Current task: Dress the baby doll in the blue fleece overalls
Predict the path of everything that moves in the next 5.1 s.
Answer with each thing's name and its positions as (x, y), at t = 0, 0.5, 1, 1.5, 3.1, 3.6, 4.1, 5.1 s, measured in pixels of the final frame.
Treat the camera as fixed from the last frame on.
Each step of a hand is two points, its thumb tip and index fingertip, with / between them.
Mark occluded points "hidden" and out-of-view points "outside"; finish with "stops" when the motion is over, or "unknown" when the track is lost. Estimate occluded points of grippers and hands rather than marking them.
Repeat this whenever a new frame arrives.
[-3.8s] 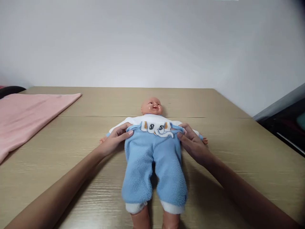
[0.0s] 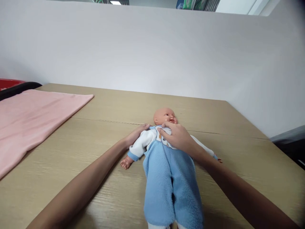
left hand: (152, 124)/(154, 130) (143, 143)/(143, 133) (157, 135)/(156, 129) (192, 140)/(188, 138) (188, 132)/(187, 134) (182, 127)/(183, 129) (174, 126)/(177, 126) (156, 139)/(157, 139)
right hand: (159, 129)/(161, 130) (171, 127)/(174, 132) (198, 148)/(197, 142) (216, 155)/(216, 147) (190, 131)/(189, 138) unknown

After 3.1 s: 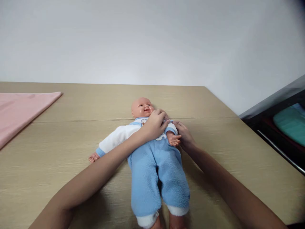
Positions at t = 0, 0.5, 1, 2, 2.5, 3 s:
left hand: (169, 120)/(168, 122) (164, 116)/(165, 117) (156, 116)/(159, 115) (135, 133)/(137, 132) (134, 142)/(130, 147) (133, 142)/(130, 148)

